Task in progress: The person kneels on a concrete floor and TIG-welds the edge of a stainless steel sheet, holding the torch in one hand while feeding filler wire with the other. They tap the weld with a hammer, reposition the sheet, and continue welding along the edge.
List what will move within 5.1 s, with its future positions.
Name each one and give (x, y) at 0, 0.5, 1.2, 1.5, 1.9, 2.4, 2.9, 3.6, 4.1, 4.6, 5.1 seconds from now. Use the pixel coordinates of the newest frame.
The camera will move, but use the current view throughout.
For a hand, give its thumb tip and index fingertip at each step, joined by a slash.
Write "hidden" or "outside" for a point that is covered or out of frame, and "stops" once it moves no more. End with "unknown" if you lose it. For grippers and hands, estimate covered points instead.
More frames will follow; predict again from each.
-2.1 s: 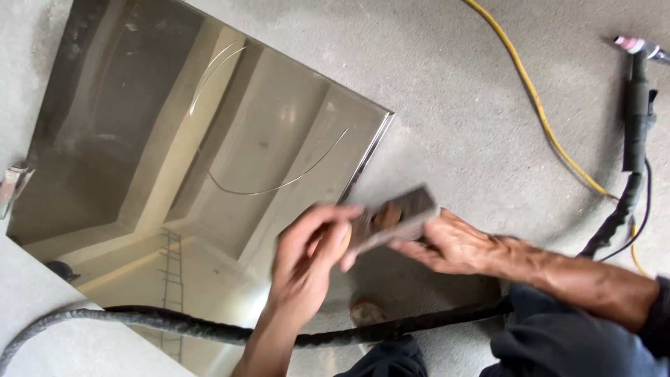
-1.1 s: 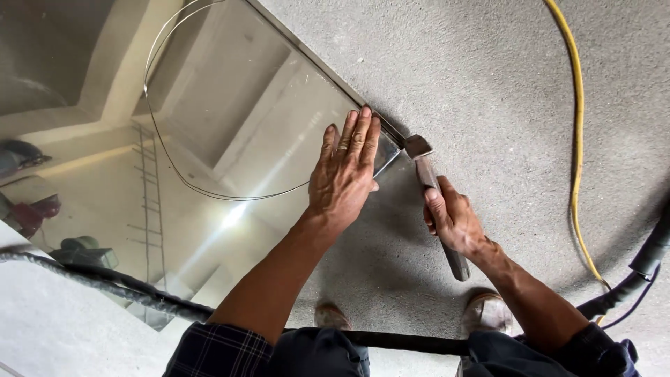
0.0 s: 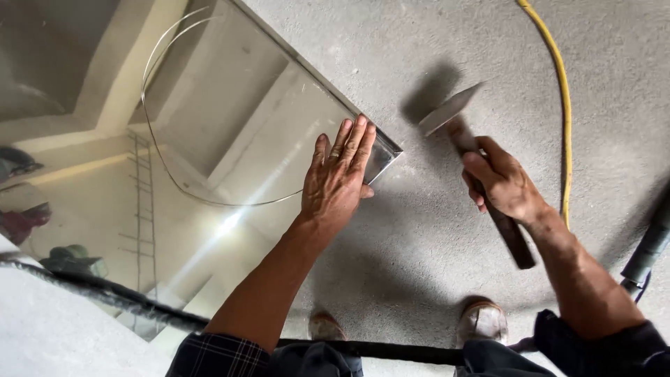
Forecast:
hammer with wooden handle: (479, 168) (517, 167) (470, 205) (428, 261) stops
black TIG welding torch with hose: (649, 246) (649, 246) (649, 246) (649, 246) (649, 246) outside (655, 179) (471, 229) (452, 226) (447, 224) (441, 222)
thin curved filler wire: (171, 178) (171, 178) (171, 178) (172, 190) (182, 184) (196, 176) (214, 219) (218, 226) stops
long black torch back cap: outside outside outside outside outside outside outside (496, 233) (459, 226) (449, 221) (433, 222)
left hand: (367, 189)/(371, 124) (370, 192)/(367, 126) (363, 185)/(361, 121) (298, 168)/(301, 144) (290, 205)/(283, 199) (342, 213)/(343, 209) (360, 217)/(361, 209) (361, 209)/(377, 186) stops
right hand: (468, 155)/(461, 151) (479, 189)/(452, 174) (440, 205)/(426, 188) (459, 258)/(477, 227) (644, 254)/outside (661, 261)/outside (633, 242)/(619, 253) (466, 258)/(503, 209) (455, 253)/(488, 204) (456, 244)/(475, 203) (451, 239)/(467, 200)

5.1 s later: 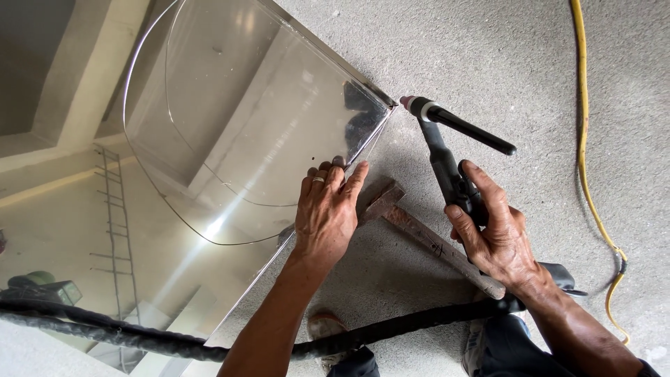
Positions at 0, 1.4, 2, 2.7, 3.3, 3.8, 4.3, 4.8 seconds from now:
black TIG welding torch with hose: (450, 176) (442, 173) (452, 171) (445, 171) (453, 165) (448, 168) (449, 164) (465, 160)
thin curved filler wire: (185, 223) (178, 217) (184, 218) (168, 217) (166, 221) (174, 227) (190, 224) (189, 220)
long black torch back cap: (473, 131) (463, 118) (481, 107) (467, 109) (463, 100) (460, 101) (455, 101) (487, 93)
left hand: (342, 191)/(362, 160) (344, 188)/(364, 157) (345, 188)/(364, 159) (334, 171)/(350, 147) (335, 175)/(350, 146) (343, 181)/(358, 154) (351, 180)/(361, 157) (354, 180)/(365, 157)
right hand: (453, 208)/(466, 161) (448, 202)/(458, 157) (455, 202)/(473, 152) (453, 202)/(464, 152) (465, 201)/(471, 146) (456, 201)/(465, 146) (460, 198)/(474, 145) (469, 198)/(492, 138)

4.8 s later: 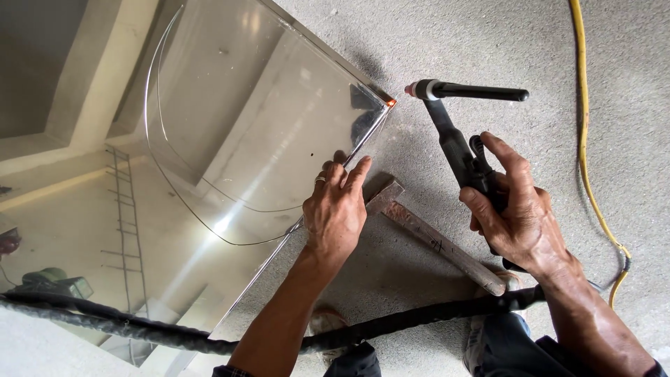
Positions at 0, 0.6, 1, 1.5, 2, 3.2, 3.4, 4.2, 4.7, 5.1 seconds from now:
black TIG welding torch with hose: (460, 159) (448, 164) (444, 165) (447, 163) (444, 164) (445, 163) (443, 164) (449, 159) (444, 163) (441, 162)
long black torch back cap: (483, 92) (465, 98) (454, 104) (469, 98) (460, 100) (462, 92) (456, 95) (470, 91) (459, 90) (451, 95)
right hand: (466, 197)/(488, 137) (455, 202)/(470, 146) (452, 201)/(461, 147) (453, 201)/(471, 144) (451, 202)/(463, 147) (453, 202)/(465, 144) (453, 202)/(462, 145) (455, 198)/(472, 142) (454, 202)/(464, 144) (450, 201)/(454, 149)

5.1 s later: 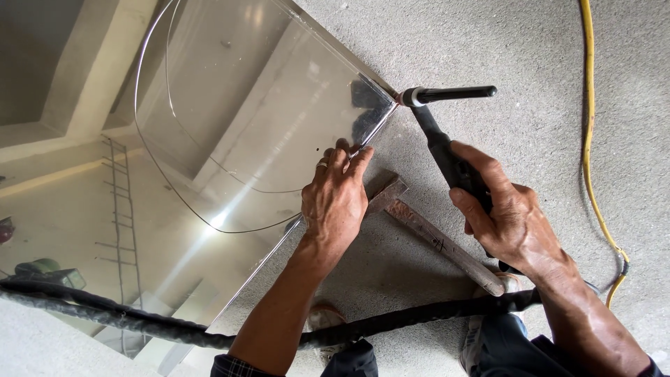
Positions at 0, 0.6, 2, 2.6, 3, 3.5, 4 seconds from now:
hammer with wooden handle: (429, 234) (429, 234) (429, 234) (442, 218) (450, 162) (449, 156) (489, 132)
thin curved filler wire: (187, 208) (188, 207) (170, 123) (179, 90) (183, 88) (178, 87) (182, 99)
left hand: (352, 173)/(366, 147) (354, 168)/(367, 145) (330, 63)/(337, 45) (338, 33)/(349, 3) (343, 34)/(351, 2) (344, 34)/(354, 9) (341, 42)/(350, 15)
right hand: (453, 199)/(459, 147) (457, 199)/(472, 141) (643, 209)/(654, 168) (439, 238)/(437, 225) (446, 178)/(443, 175) (439, 176)/(434, 172) (488, 122)/(461, 132)

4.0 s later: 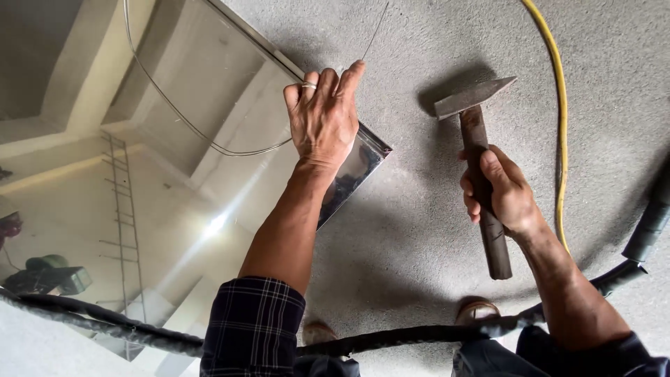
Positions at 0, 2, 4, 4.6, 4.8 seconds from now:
hammer with wooden handle: (482, 168) (454, 225) stops
black TIG welding torch with hose: hidden hidden (408, 336) outside outside
thin curved filler wire: (199, 133) (67, 298) outside outside outside
long black torch back cap: hidden hidden (421, 290) (338, 367) outside
left hand: (346, 79)/(356, 57) (225, 234)/(225, 231) (225, 323)/(222, 314) (222, 312)/(218, 310) (216, 314)/(211, 316)

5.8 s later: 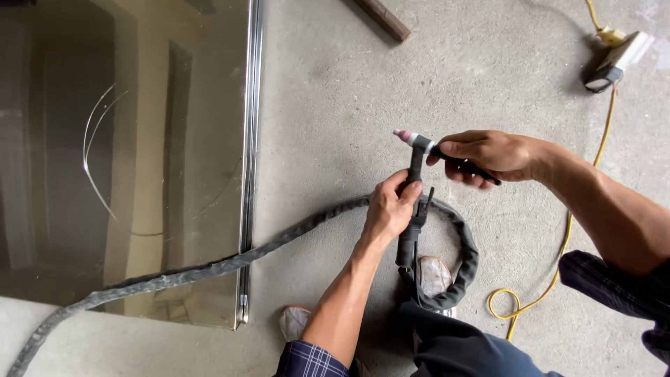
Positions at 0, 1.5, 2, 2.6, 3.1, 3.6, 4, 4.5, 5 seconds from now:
black TIG welding torch with hose: (412, 199) (400, 196) (403, 199) (403, 203) (389, 208) (413, 199) (428, 201) (426, 207) (430, 207)
long black torch back cap: (466, 165) (440, 141) (437, 129) (430, 147) (432, 153) (432, 153) (442, 149) (497, 163) (485, 159)
left hand: (418, 184)/(417, 173) (403, 173)/(402, 175) (406, 175)/(401, 173) (399, 177)/(406, 167) (381, 187)/(387, 177) (405, 174)/(405, 166) (424, 178)/(421, 170) (421, 184)/(425, 176) (424, 183)/(428, 177)
right hand: (438, 139)/(451, 165) (458, 144)/(464, 153) (465, 128)/(452, 148) (441, 145)/(445, 139) (412, 109)/(408, 107) (437, 170)/(433, 166) (449, 156)/(455, 149) (476, 157)/(498, 151) (457, 153)/(478, 150)

